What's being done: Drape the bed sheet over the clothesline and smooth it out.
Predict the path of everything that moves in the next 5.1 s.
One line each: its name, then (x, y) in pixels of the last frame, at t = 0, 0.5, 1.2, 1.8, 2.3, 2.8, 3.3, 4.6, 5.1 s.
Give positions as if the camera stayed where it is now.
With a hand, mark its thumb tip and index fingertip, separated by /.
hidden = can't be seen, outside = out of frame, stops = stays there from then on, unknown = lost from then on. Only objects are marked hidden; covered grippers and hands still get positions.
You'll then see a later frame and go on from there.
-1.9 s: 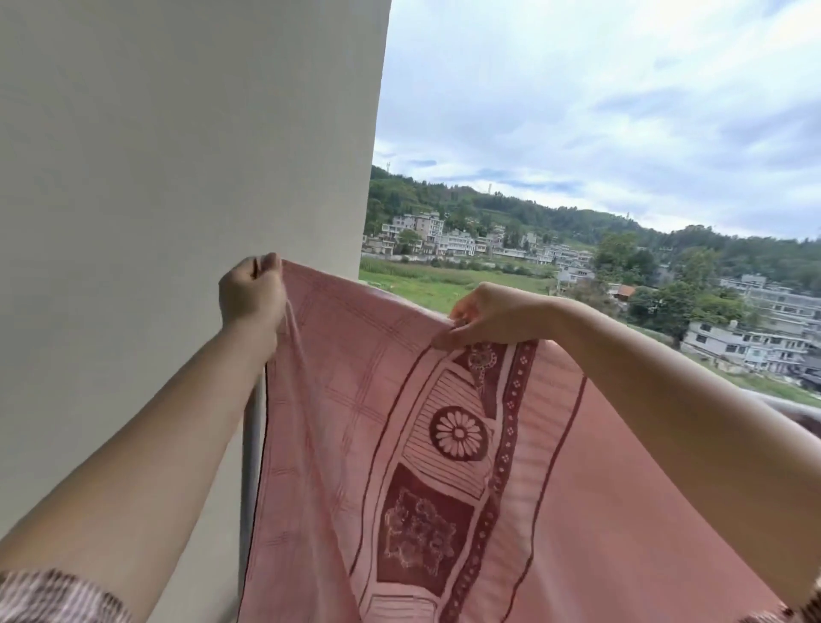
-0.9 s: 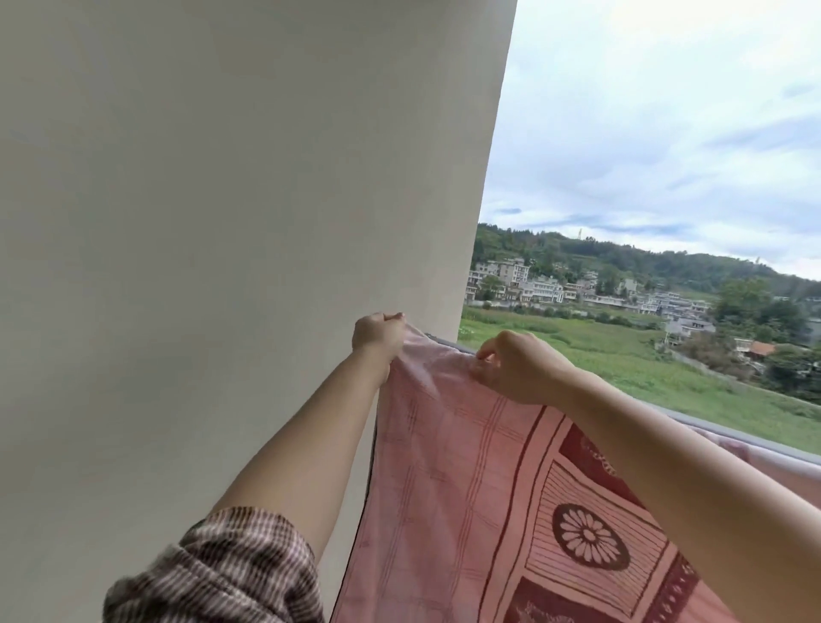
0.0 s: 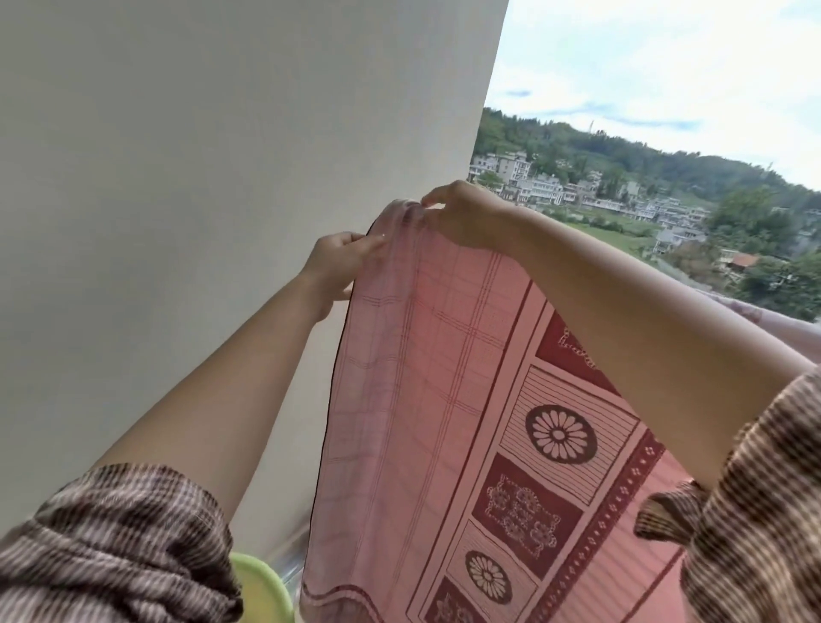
pink patterned bed sheet: (507, 424) (477, 362) (430, 327) (473, 362) (465, 389) (480, 449) (529, 423) outside outside
left hand: (386, 235)/(384, 246) (396, 192)/(397, 202) (343, 208)/(354, 212) (386, 250)/(372, 255) (380, 225)/(382, 248) (372, 229)/(371, 238) (375, 197)/(393, 213) outside unknown
right hand: (436, 209)/(421, 203) (422, 208)/(411, 208) (383, 171)/(375, 165) (395, 197)/(404, 212) (394, 223)/(413, 188) (431, 221)/(448, 226) (472, 227)/(482, 234) unknown

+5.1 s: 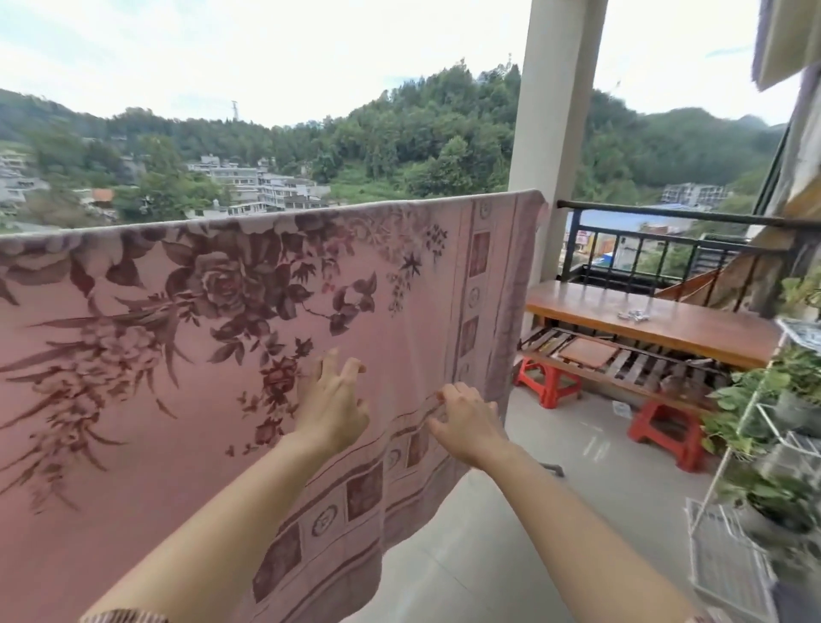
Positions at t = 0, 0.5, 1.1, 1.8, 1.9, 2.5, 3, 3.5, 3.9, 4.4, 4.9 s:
pink patterned bed sheet: (218, 379) (218, 379) (218, 379) (218, 379) (218, 379) (542, 237) (531, 246) (531, 243) (530, 249) (562, 228) (532, 244)
left hand: (358, 395)/(361, 362) (500, 294)/(497, 277) (566, 260)/(558, 247) (543, 239)/(537, 224) (540, 239)/(534, 224) (534, 243)/(533, 233) (528, 262)/(524, 266) (540, 281)/(548, 277) (543, 285)/(545, 285) (541, 223)/(538, 217) (538, 201)/(534, 191)
right hand: (431, 412)/(437, 394) (534, 305)/(539, 302) (585, 269)/(587, 267) (538, 235)/(534, 234) (531, 238)/(526, 236) (522, 245)/(520, 254) (518, 273)/(523, 274) (521, 277)/(530, 274) (529, 281)/(529, 284) (531, 220)/(519, 216) (532, 202)/(527, 203)

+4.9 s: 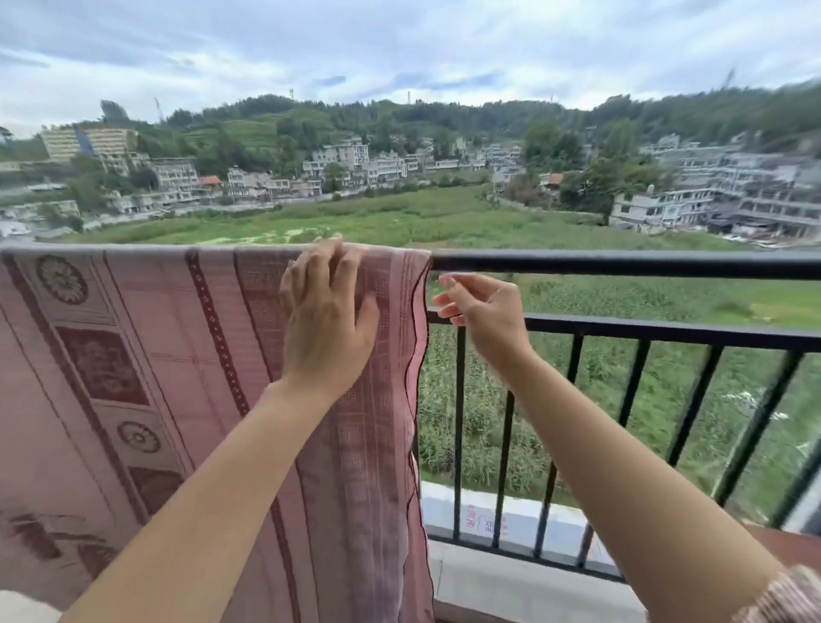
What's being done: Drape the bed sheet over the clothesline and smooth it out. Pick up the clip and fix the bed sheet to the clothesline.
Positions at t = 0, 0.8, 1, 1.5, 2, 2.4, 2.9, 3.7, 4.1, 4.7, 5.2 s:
pink patterned bed sheet: (212, 411) outside outside outside outside outside outside (250, 387) (253, 385) outside outside
white plastic clip: hidden outside outside outside outside outside (536, 521) (443, 433) (415, 428) (403, 432) (403, 432)
left hand: (367, 291)/(359, 254) outside outside outside outside outside (502, 482)/(534, 466) (408, 380)/(412, 390) (415, 380)/(404, 396) (522, 464)/(529, 468) outside
right hand: (446, 288)/(440, 285) outside outside outside outside outside (526, 525)/(538, 531) (439, 449)/(466, 451) (415, 438)/(441, 444) (504, 533)/(521, 519) outside

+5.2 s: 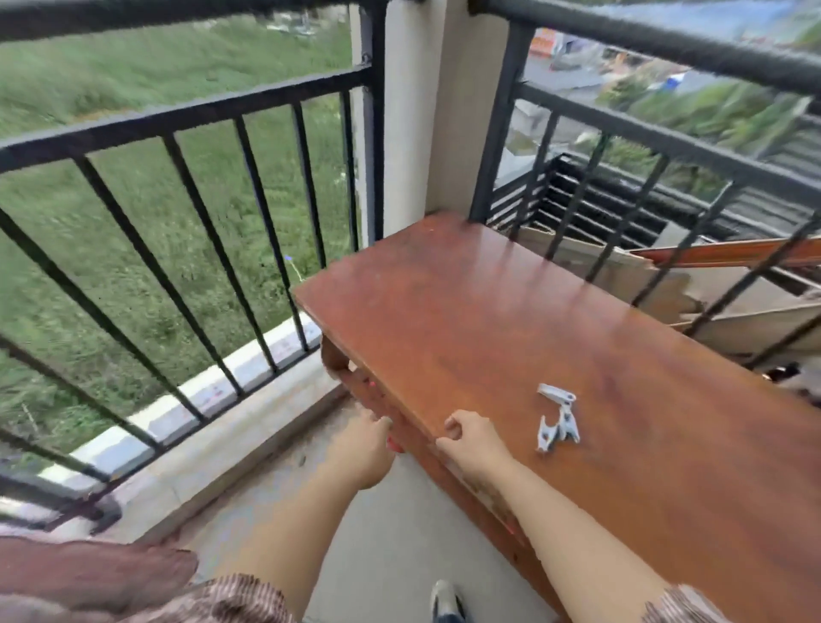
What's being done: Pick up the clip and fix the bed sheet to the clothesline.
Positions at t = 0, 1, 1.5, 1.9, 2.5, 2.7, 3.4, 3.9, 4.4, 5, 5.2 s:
pink patterned bed sheet: (83, 578) (83, 578) (83, 578) (83, 578) outside outside outside outside (243, 564) stops
white plastic clip: (546, 434) (544, 429) (466, 423) (281, 487) (174, 539) (168, 538) (86, 556) (84, 560) (76, 565) stops
left hand: (388, 442)/(391, 420) (504, 443)/(481, 407) (422, 461)/(414, 424) (206, 537)/(211, 496) (27, 583)/(31, 585) (53, 558)/(55, 551) outside/(46, 524) (24, 544)/(60, 523) (236, 507)/(252, 492) (521, 458)/(509, 430) (512, 448)/(494, 415)
right hand: (439, 439)/(444, 434) (545, 423)/(554, 416) (463, 423)/(470, 416) (276, 505)/(292, 483) (175, 557)/(185, 534) (160, 559)/(174, 537) (67, 577)/(105, 557) (66, 585)/(90, 545) (312, 496)/(319, 483) (573, 424)/(570, 422) (574, 400)/(573, 391)

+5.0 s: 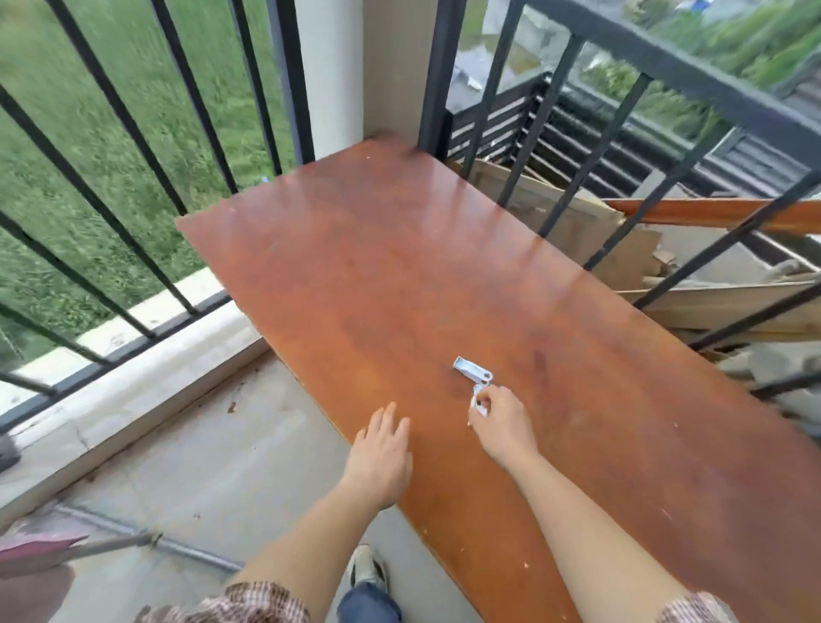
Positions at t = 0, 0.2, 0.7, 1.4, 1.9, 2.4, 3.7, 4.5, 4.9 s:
white plastic clip: (472, 370) (473, 372) (454, 360) outside hidden hidden hidden hidden hidden
left hand: (407, 447)/(403, 412) (404, 432)/(391, 391) (402, 437)/(391, 395) outside unknown
right hand: (474, 411)/(472, 408) (485, 380)/(488, 367) (456, 357)/(466, 359) outside unknown

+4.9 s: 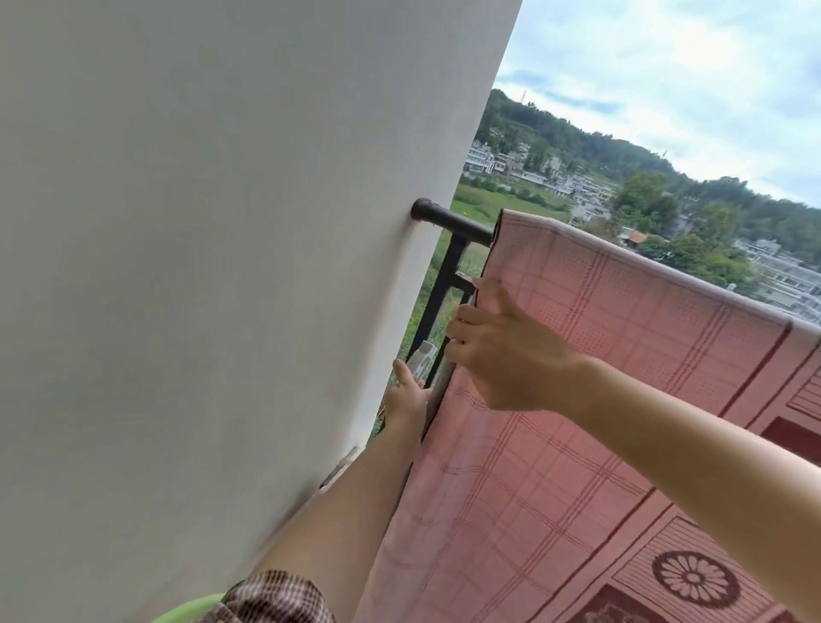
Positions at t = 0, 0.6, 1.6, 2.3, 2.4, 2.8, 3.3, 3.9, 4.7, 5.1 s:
pink patterned bed sheet: (603, 437) (609, 433) (610, 415) (587, 411) (582, 406) (577, 414) (549, 410) (557, 423) (586, 437) (698, 510)
white plastic clip: (419, 361) hidden (420, 333) (411, 342) (408, 342) (401, 338) (382, 333) (422, 364) (412, 361) (426, 366)
left hand: (399, 359)/(420, 381) (451, 345)/(465, 379) (407, 325)/(424, 350) (395, 335)/(417, 352) (393, 337)/(418, 360) (382, 335)/(407, 350) (362, 334)/(382, 341) (411, 351)/(415, 352) (402, 344)/(386, 334) (489, 446)/(493, 430)
right hand: (482, 365)/(471, 365) (475, 334)/(452, 339) (446, 303)/(427, 301) (444, 311)/(444, 324) (443, 301)/(446, 312) (444, 312)/(442, 315) (447, 306)/(444, 307) (447, 308)/(447, 317) (417, 331)/(423, 339) (553, 451)/(543, 439)

